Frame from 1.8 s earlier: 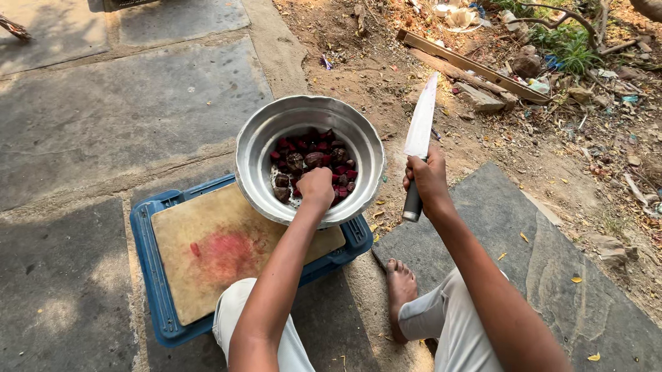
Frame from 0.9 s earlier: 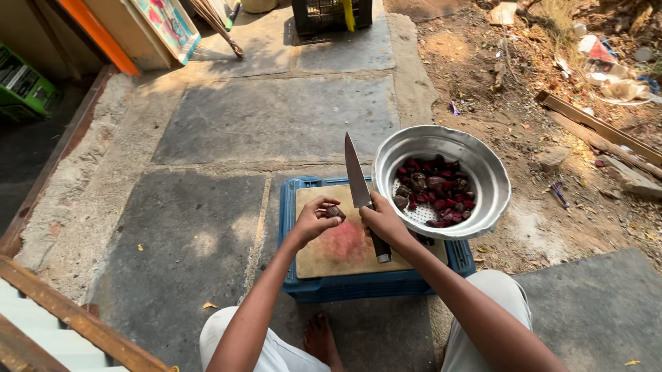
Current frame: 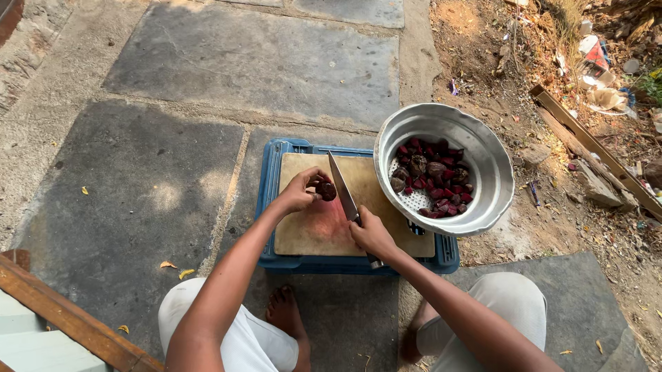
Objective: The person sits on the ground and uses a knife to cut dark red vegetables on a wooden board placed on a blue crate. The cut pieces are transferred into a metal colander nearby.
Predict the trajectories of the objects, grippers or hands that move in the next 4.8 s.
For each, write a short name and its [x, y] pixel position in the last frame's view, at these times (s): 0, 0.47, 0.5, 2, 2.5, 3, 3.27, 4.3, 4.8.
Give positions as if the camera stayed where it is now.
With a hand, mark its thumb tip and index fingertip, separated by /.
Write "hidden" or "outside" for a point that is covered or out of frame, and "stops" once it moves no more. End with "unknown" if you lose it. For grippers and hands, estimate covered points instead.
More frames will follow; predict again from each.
kitchen knife with black handle: [351, 209] [352, 202] [351, 199] [357, 192] [359, 191] [357, 194] [357, 194] [354, 198] [358, 206]
dark red beetroot: [326, 191] [320, 187] [322, 185] [345, 195] [349, 197] [346, 197] stops
left hand: [320, 199]/[328, 183] [322, 196]/[324, 178] [324, 196]/[326, 178] [347, 203]/[343, 193] [349, 206]/[346, 193] [351, 202]/[345, 194] [352, 205]/[345, 193] [345, 207]/[344, 193] [342, 204]/[343, 193]
right hand: [351, 222]/[354, 221] [353, 215]/[359, 216] [352, 215]/[358, 216] [358, 207]/[362, 207] [359, 207]/[366, 203] [356, 212]/[364, 203] [357, 211]/[365, 204] [355, 216]/[362, 202] [358, 228]/[364, 223]

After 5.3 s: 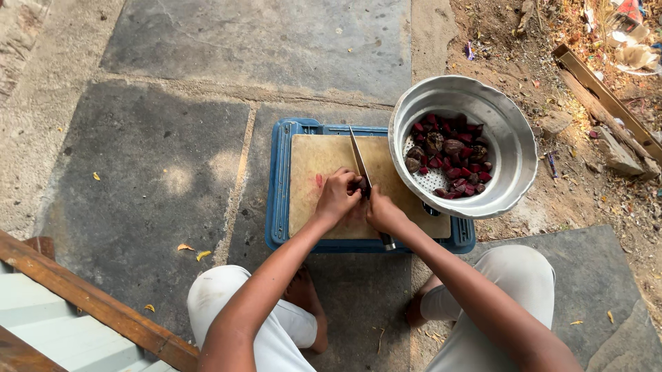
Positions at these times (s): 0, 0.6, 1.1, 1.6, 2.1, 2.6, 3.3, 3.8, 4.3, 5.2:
kitchen knife with black handle: [367, 185] [373, 217] [382, 217] [374, 230] [372, 228] [390, 168] [392, 164] [384, 166] [382, 166] [375, 169]
dark red beetroot: [358, 186] [361, 184] [361, 183] [364, 191] [345, 186] [364, 185] [341, 187] [341, 187] [339, 187] [346, 185]
cut beetroot half: hidden hidden hidden hidden [362, 185] [353, 180] [341, 173] [340, 169] [324, 181] [330, 188]
left hand: [358, 189]/[358, 179] [363, 194]/[351, 178] [354, 194]/[356, 174] [357, 203]/[359, 179] [344, 194]/[341, 169] [361, 198]/[362, 177] [342, 178]/[333, 169] [344, 164]/[337, 163] [324, 187]/[322, 174] [325, 197]/[339, 173]
right hand: [368, 202]/[374, 188] [375, 234]/[377, 233] [382, 231]/[381, 227] [378, 246]/[380, 244] [375, 248]/[378, 248] [384, 189]/[386, 189] [385, 182]/[386, 184] [379, 185]/[379, 187] [377, 185]/[378, 185] [370, 187]/[372, 187]

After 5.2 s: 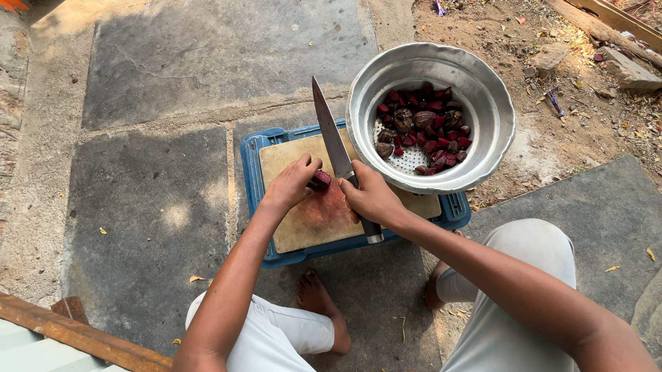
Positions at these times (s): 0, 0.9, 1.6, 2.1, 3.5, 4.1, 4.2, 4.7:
cut beetroot half: [312, 184] [313, 182] hidden hidden [306, 179] [292, 170] stops
left hand: [310, 194]/[316, 168] [321, 190]/[318, 178] [339, 186]/[329, 170] [337, 186]/[333, 177] [311, 180]/[306, 171] [297, 175]/[288, 166] [295, 175]/[287, 164] [296, 185]/[288, 175]

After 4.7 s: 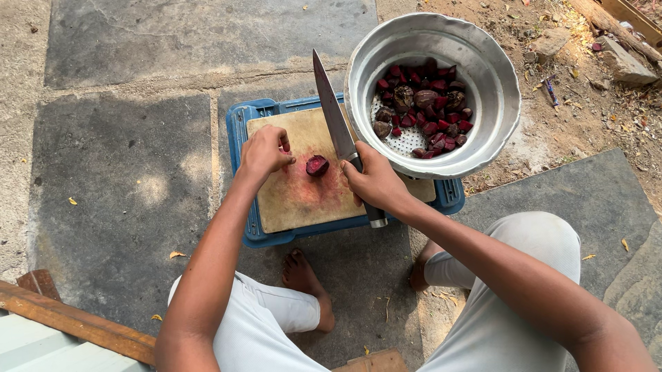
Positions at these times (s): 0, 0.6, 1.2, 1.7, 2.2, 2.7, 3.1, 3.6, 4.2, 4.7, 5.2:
kitchen knife with black handle: [342, 139] [342, 141] [338, 141] [337, 142] [349, 143] [351, 153] [337, 151] [342, 149] [339, 157] stops
dark red beetroot: [317, 165] [317, 165] [317, 165] [317, 165] [317, 165] [317, 165] [320, 165] [316, 166] [306, 154] stops
cut beetroot half: [282, 151] [283, 159] [285, 157] [288, 158] [142, 146] hidden hidden hidden hidden hidden hidden
left hand: [289, 163]/[281, 152] [278, 160]/[278, 148] [273, 156]/[282, 144] [286, 158]/[283, 142] [146, 143]/[134, 146] [277, 147]/[273, 133] [303, 171]/[306, 161] [315, 175]/[321, 156] [303, 164]/[310, 138] [303, 158]/[309, 148] [305, 159]/[308, 151]
right hand: [342, 164]/[345, 163] [341, 164]/[344, 164] [339, 164]/[342, 164] [337, 165]/[340, 165] [348, 163]/[350, 161] [350, 171]/[355, 170] [337, 172]/[345, 172] [343, 168]/[348, 167] [339, 173]/[344, 176] stops

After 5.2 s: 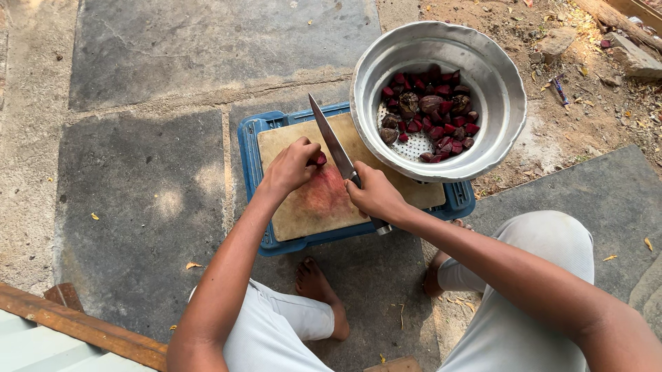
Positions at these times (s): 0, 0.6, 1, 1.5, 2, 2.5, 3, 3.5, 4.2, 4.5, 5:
right hand: [345, 182]/[352, 183] [356, 174]/[351, 178] [343, 163]/[341, 170] [339, 163]/[335, 171] [338, 163]/[333, 167] [341, 163]/[337, 169] [343, 161]/[340, 169] [341, 165]/[341, 172] [340, 167]/[338, 172] [341, 168]/[338, 174] [340, 169]/[340, 178]

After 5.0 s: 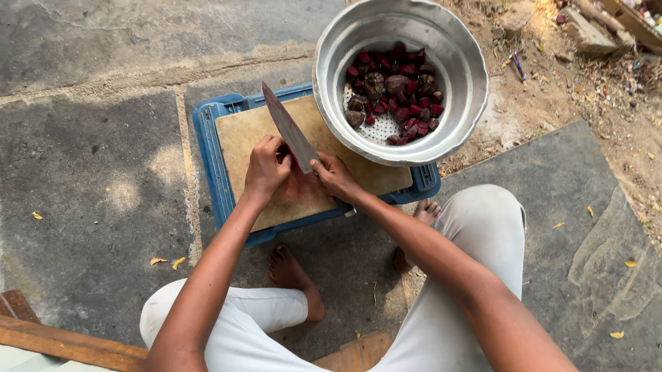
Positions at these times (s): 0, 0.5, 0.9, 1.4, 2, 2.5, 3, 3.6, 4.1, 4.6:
kitchen knife with black handle: [304, 153] [312, 148] [311, 149] [311, 154] [309, 150] [315, 145] [310, 145] stops
right hand: [312, 160]/[313, 171] [317, 153]/[316, 162] [315, 154]/[314, 160] [317, 158]/[312, 159] [314, 156]/[311, 163] [318, 150]/[316, 159] [313, 151]/[313, 154] [314, 154]/[310, 161] [316, 149]/[317, 158] [314, 145]/[315, 150]

